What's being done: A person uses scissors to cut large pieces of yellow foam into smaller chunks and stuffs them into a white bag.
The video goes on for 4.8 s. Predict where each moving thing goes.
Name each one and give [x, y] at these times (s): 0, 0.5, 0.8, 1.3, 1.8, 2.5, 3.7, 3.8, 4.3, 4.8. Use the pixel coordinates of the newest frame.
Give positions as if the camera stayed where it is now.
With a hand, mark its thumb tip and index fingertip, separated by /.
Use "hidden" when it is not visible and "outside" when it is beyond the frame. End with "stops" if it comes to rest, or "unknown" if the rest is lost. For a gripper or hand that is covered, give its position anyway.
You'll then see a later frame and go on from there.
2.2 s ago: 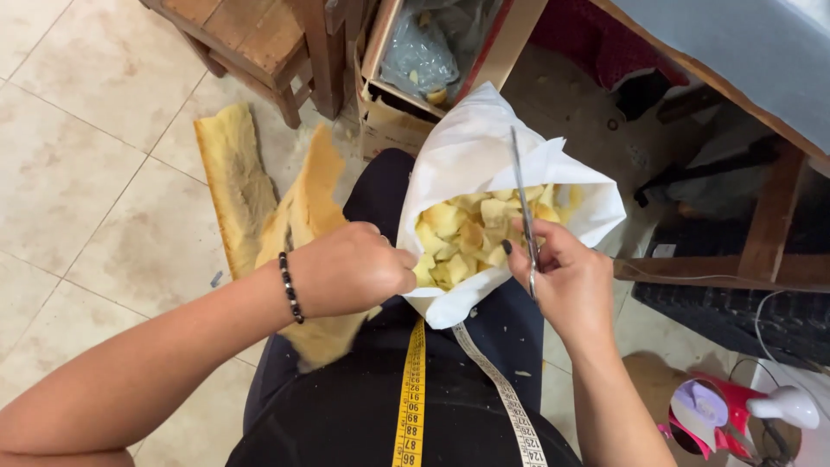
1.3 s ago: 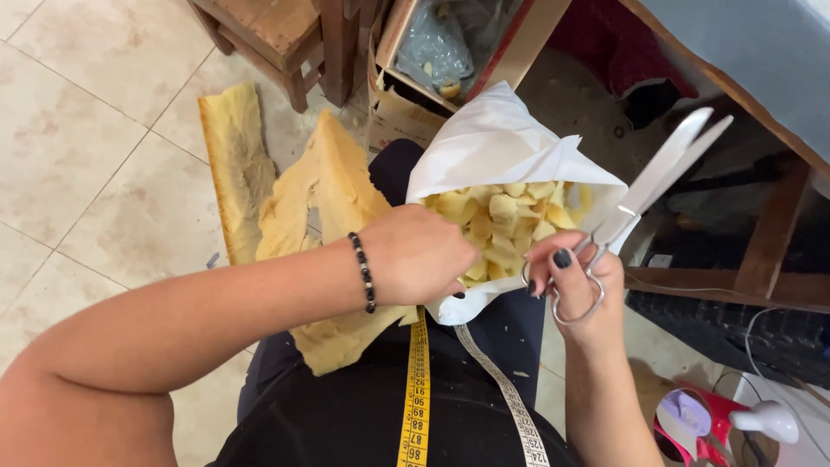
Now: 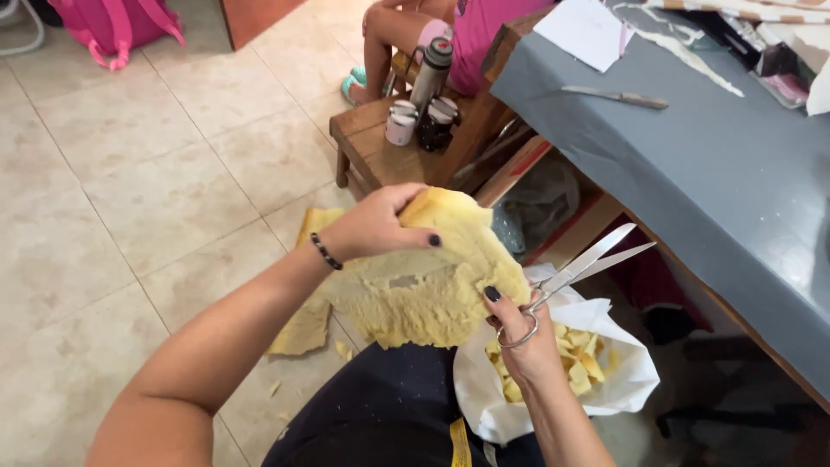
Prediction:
metal scissors: [560, 282] [556, 422] [547, 417] [550, 410] [552, 412] [557, 403] [567, 405] [565, 401] [564, 385] [566, 390]
large torn yellow foam sheet: [421, 275] [477, 300] [492, 329] [486, 321] [480, 328] [480, 335] [473, 344] [473, 350] [472, 350] [450, 342]
left hand: [443, 234]/[444, 211] [523, 280]/[506, 256] [553, 320]/[545, 294] [512, 301]/[514, 278] [509, 312]/[521, 286] [516, 326]/[522, 299] [536, 335]/[527, 326] [537, 345]/[524, 336] [515, 351]/[548, 323] [503, 357]/[569, 351]
right hand: [493, 293]/[495, 293] [534, 454]/[552, 446] [518, 438]/[547, 427] [532, 438]/[550, 445] [527, 440]/[548, 439] [531, 430]/[559, 437] [557, 440]/[571, 456] [545, 430]/[561, 438] [543, 414]/[570, 417] [548, 417]/[588, 428]

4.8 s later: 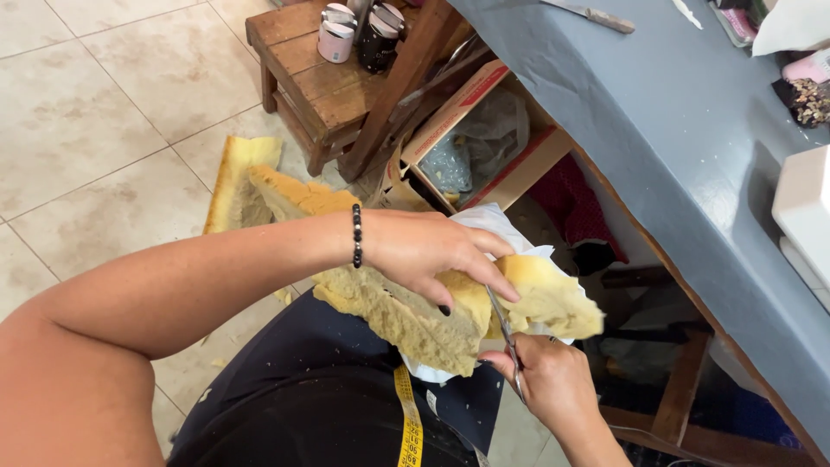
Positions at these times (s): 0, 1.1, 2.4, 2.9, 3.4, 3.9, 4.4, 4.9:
metal scissors: [506, 331] [569, 380] [575, 401] [571, 342] [576, 353] [465, 356] [494, 405] [562, 340]
white bag of foam chunks: [512, 249] [512, 249] [512, 249] [512, 249] [512, 249] [495, 293] [502, 297] [494, 286]
large torn yellow foam sheet: [389, 292] [295, 203] [400, 210] stops
small yellow foam strip: [551, 298] [321, 148] [364, 172] [464, 321] [501, 325] [428, 353] [454, 351] [469, 368]
left hand: [446, 306]/[515, 299] [297, 204]/[307, 164] [339, 195]/[338, 180] [408, 331]/[424, 314] [465, 325]/[532, 292] [397, 360]/[419, 334] [422, 354]/[439, 339] [451, 366]/[463, 342]
right hand: [487, 358]/[524, 365] [615, 380]/[604, 373] [639, 430]/[627, 412] [494, 351]/[493, 336] [510, 345]/[509, 334] [452, 374]/[466, 345] [465, 394]/[474, 417] [523, 332]/[527, 346]

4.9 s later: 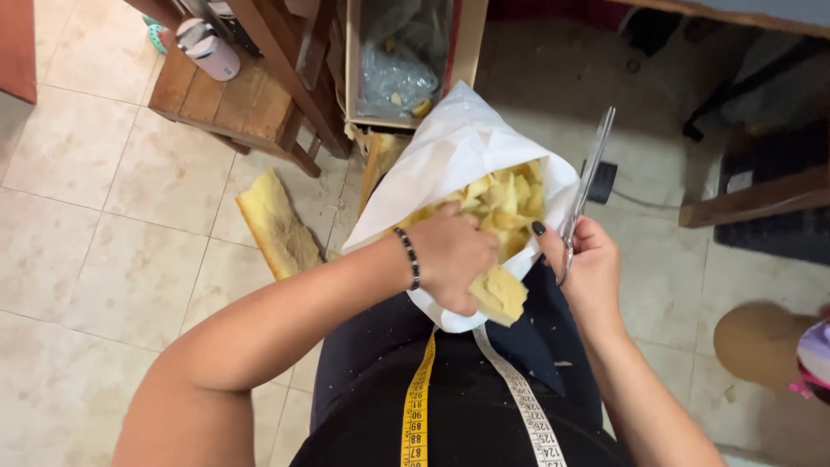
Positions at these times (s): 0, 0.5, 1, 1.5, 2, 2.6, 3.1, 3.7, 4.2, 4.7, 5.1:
metal scissors: [581, 201] [622, 222] [608, 216] [650, 209] [710, 299] [532, 317] [487, 281] [500, 275] [481, 285] [484, 269] [495, 296]
white bag of foam chunks: [473, 195] [466, 200] [459, 205] [463, 204] [468, 197] stops
small yellow foam strip: [495, 292] [497, 244] [497, 222] [499, 236] [464, 199] [426, 279] [427, 295] [419, 279] [435, 294] [434, 281] [421, 302]
left hand: [469, 305]/[482, 266] [482, 267]/[474, 237] [486, 240]/[482, 213] [473, 264]/[468, 235] [449, 249]/[495, 179] [449, 248]/[459, 245] [449, 254]/[453, 243] [436, 239]/[446, 232] [451, 252]/[446, 261] [450, 243]/[453, 247] [456, 275]/[436, 284]
right hand: [530, 223]/[546, 232] [560, 252]/[561, 265] [548, 258]/[554, 265] [584, 234]/[580, 245] [623, 304]/[613, 292] [507, 349]/[520, 313] [473, 318]/[499, 310] [500, 312]/[506, 328] [468, 319]/[493, 318] [481, 308]/[484, 325] [486, 336]/[515, 318]

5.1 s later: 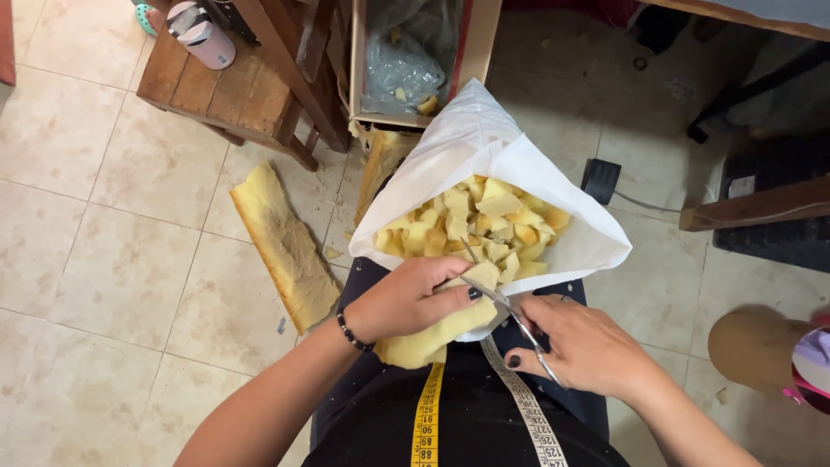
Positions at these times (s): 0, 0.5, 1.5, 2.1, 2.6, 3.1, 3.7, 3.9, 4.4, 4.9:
metal scissors: [512, 314] [512, 287] [520, 285] [508, 289] [522, 287] [509, 304] [521, 287] [517, 308] [503, 285] [563, 288]
small yellow foam strip: [438, 322] [441, 298] [443, 291] [448, 300] [436, 291] [451, 308] [433, 295] [444, 306] [433, 295] [487, 282]
left hand: [477, 295]/[455, 304] [457, 286]/[440, 292] [458, 277]/[449, 275] [461, 276]/[457, 268] [448, 267]/[454, 256] [463, 277]/[463, 279] [448, 282]/[456, 265] [470, 302]/[471, 294] [447, 278]/[445, 269] [499, 299]/[496, 274]
right hand: [505, 358]/[532, 336] [509, 327]/[524, 341] [527, 330]/[539, 342] [506, 328]/[517, 339] [526, 322]/[538, 334] [498, 332]/[521, 336] [523, 327]/[539, 337] [513, 348]/[539, 336] [507, 325]/[533, 340] [548, 311]/[545, 255]

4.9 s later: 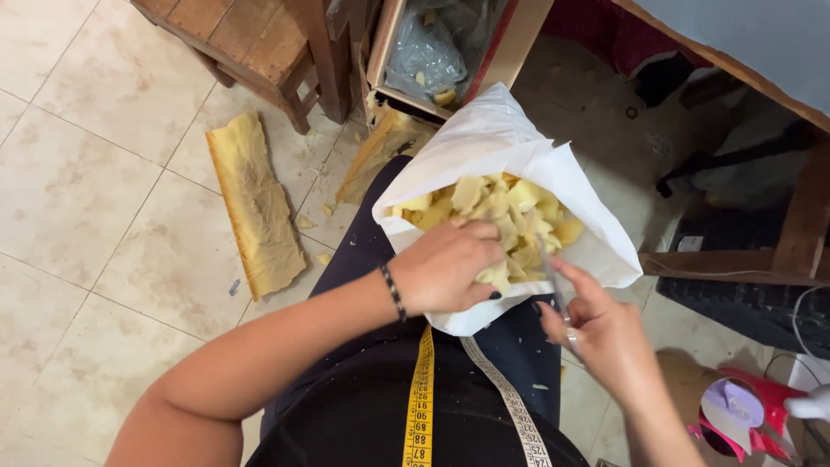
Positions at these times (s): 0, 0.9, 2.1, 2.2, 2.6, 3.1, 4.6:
metal scissors: [558, 296] [545, 347] [581, 350] [557, 341] [516, 323] [520, 307] [519, 313]
white bag of foam chunks: [506, 210] [499, 227] [507, 211] stops
small yellow foam strip: [490, 276] [438, 302] [500, 286] [493, 290] [485, 305] [476, 297] [485, 291]
left hand: [500, 295]/[499, 270] [458, 299]/[490, 268] [514, 281]/[517, 243] [515, 284]/[515, 273] [509, 290]/[508, 279] [497, 291]/[500, 267] [496, 285]/[485, 289]
right hand: [539, 315]/[546, 262] [522, 349]/[524, 342] [570, 382]/[548, 367] [542, 382]/[535, 369] [497, 351]/[529, 359] [508, 342]/[515, 361] [504, 346]/[533, 354]

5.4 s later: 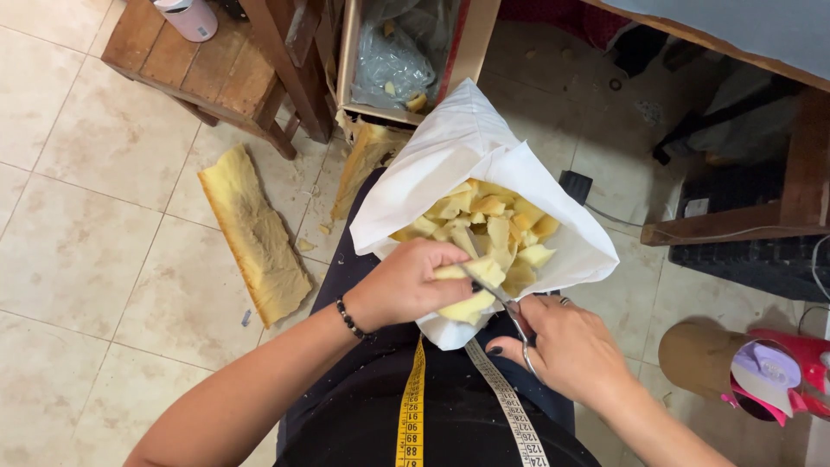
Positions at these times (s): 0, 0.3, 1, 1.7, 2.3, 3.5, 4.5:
metal scissors: [506, 305] [496, 294] [504, 316] [517, 304] [494, 281] [518, 304] [521, 292]
small yellow foam strip: [467, 291] [467, 277] [455, 288] [455, 260] [457, 264] [457, 265] [452, 261]
left hand: [473, 290]/[477, 292] [468, 271]/[435, 282] [460, 287]/[462, 270] [457, 266]/[456, 233] [460, 266]/[456, 240] [465, 275]/[467, 252] [450, 263]/[453, 245]
right hand: [489, 344]/[535, 338] [490, 331]/[525, 345] [499, 354]/[517, 349] [515, 336]/[520, 346] [489, 315]/[509, 344] [508, 338]/[532, 336] [509, 327]/[542, 319]

